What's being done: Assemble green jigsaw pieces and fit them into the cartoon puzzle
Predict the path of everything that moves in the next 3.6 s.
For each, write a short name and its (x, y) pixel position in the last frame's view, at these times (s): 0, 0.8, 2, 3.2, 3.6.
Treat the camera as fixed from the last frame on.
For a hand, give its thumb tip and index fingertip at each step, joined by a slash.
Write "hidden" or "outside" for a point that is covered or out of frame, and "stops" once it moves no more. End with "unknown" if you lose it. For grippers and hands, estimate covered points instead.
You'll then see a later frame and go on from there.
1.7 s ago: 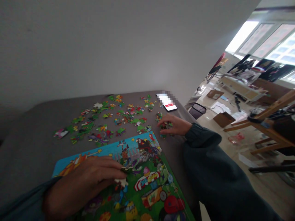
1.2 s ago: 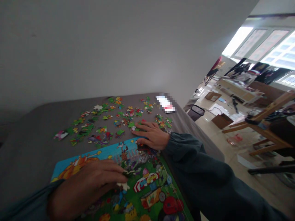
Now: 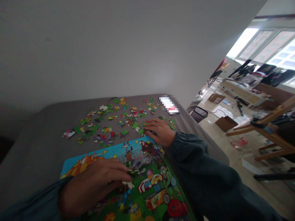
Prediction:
small bunch of green jigsaw pieces: (130, 178) (137, 187) (135, 187) (126, 162) (128, 162)
green jigsaw piece: hidden (142, 132) (141, 133) (124, 154) (126, 154)
left hand: (129, 178)/(131, 184) (134, 190)/(139, 195) (136, 192)/(137, 194) (128, 168)/(134, 168) (127, 164)/(132, 168)
right hand: (146, 132)/(143, 130) (148, 133)/(143, 130) (147, 137)/(141, 137) (125, 159)/(116, 155) (127, 158)/(125, 156)

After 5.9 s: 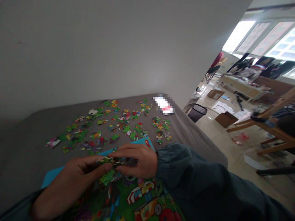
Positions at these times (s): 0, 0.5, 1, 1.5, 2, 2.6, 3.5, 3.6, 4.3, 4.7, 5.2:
small bunch of green jigsaw pieces: (106, 165) (106, 159) (109, 163) (110, 166) (110, 160) (109, 161) (108, 171) (107, 171) (110, 160) (112, 157) (112, 155)
green jigsaw piece: (115, 161) (115, 148) (116, 151) (115, 151) (119, 152) (118, 152) (116, 166) (115, 166) (117, 156) (119, 155) (121, 140)
left hand: (112, 166)/(112, 167) (115, 162)/(108, 169) (117, 167)/(112, 176) (119, 172)/(115, 179) (117, 163)/(112, 173) (116, 164)/(108, 177) (110, 162)/(111, 160) (110, 161)/(111, 160) (115, 168)/(116, 153) (115, 161)/(117, 153) (111, 156)/(112, 148)
right hand: (113, 171)/(106, 156) (117, 165)/(110, 144) (118, 162)/(112, 149) (115, 169)/(110, 148) (114, 166)/(112, 148) (115, 166)/(112, 148) (113, 177)/(116, 165) (114, 177)/(116, 165) (114, 167)/(118, 156) (113, 168)/(118, 154) (120, 148)/(124, 141)

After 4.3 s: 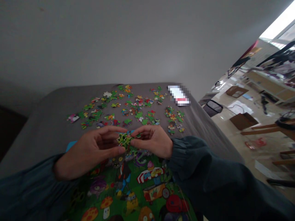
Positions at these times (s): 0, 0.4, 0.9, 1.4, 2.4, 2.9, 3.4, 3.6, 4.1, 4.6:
small bunch of green jigsaw pieces: (123, 140) (125, 138) (125, 136) (130, 143) (124, 132) (125, 134) (123, 133) (123, 133) (121, 135) (125, 139)
green jigsaw piece: (130, 138) (132, 137) (135, 123) (132, 129) (130, 138) (131, 140) (130, 138) (130, 139) (131, 134) (132, 130)
left hand: (128, 148)/(128, 135) (129, 141)/(130, 135) (124, 137)/(124, 130) (131, 143)/(126, 142) (124, 130)/(120, 127) (125, 132)/(122, 127) (130, 139)/(126, 128) (129, 138)/(124, 129) (127, 137)/(124, 134) (128, 142)/(126, 138)
right hand: (127, 147)/(131, 139) (127, 148)/(131, 136) (134, 130)/(137, 125) (131, 137)/(136, 128) (127, 147)/(132, 135) (126, 150)/(131, 138) (127, 148)/(132, 138) (126, 150)/(131, 138) (132, 136)/(128, 131) (132, 137)/(130, 130)

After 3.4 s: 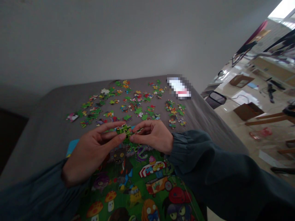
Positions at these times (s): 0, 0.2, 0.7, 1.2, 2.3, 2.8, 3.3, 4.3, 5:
small bunch of green jigsaw pieces: (122, 130) (122, 130) (120, 132) (124, 135) (133, 142) (128, 137) (125, 132) stops
green jigsaw piece: (130, 134) (129, 135) (130, 130) (131, 126) (135, 122) (134, 122) (137, 122) (136, 126) (136, 126)
left hand: (129, 136)/(125, 125) (128, 135)/(123, 126) (125, 133)/(123, 131) (127, 138)/(126, 134) (140, 152)/(128, 155) (135, 142)/(129, 144) (130, 134)/(125, 133) (127, 134)/(123, 128) (129, 137)/(124, 135)
right hand: (126, 145)/(132, 134) (126, 146)/(130, 134) (131, 132)/(126, 127) (131, 133)/(129, 126) (128, 130)/(137, 125) (129, 130)/(136, 126) (132, 125)/(140, 122) (129, 136)/(143, 127) (128, 135)/(142, 129)

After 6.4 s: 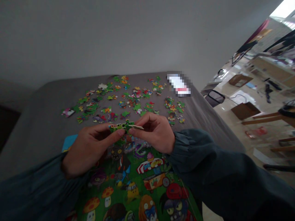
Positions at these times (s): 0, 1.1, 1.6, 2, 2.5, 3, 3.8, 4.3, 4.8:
small bunch of green jigsaw pieces: hidden (113, 120) (114, 121) (119, 127) (118, 128) (117, 127) (122, 125) stops
green jigsaw piece: (134, 126) (137, 126) (128, 135) (126, 136) (127, 134) (126, 133) (127, 132) (127, 131) (128, 130)
right hand: (125, 137)/(137, 130) (127, 135)/(125, 138) (123, 143)/(135, 144) (123, 140)/(134, 140) (125, 137)/(133, 138) (126, 137)/(129, 130) (125, 132)/(132, 128) (126, 132)/(131, 129) (124, 134)/(132, 130)

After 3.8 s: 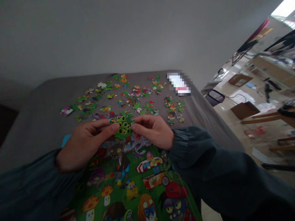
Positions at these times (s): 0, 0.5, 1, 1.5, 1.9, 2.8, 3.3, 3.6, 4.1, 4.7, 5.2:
small bunch of green jigsaw pieces: (121, 124) (121, 124) (120, 125) (120, 124) (119, 125) (120, 129) (124, 135) (126, 131) (27, 122) (69, 186) (69, 194)
green jigsaw piece: (126, 131) (126, 130) (127, 129) (127, 129) (127, 128) (128, 130) (131, 136) (133, 131) (50, 125) (78, 186) (76, 201)
left hand: (120, 127)/(116, 135) (120, 128)/(118, 132) (125, 133)/(121, 130) (124, 131)/(119, 132) (125, 131)/(122, 123) (124, 132)/(123, 139) (124, 136)/(119, 147) (122, 137)/(121, 143) (7, 144)/(25, 141) (64, 203)/(72, 188) (57, 217)/(64, 177)
right hand: (125, 131)/(131, 127) (125, 131)/(130, 128) (123, 133)/(131, 129) (125, 133)/(129, 130) (124, 132)/(130, 132) (127, 135)/(130, 139) (124, 141)/(132, 144) (125, 137)/(129, 141) (23, 138)/(61, 144) (72, 203)/(92, 194) (87, 191)/(80, 170)

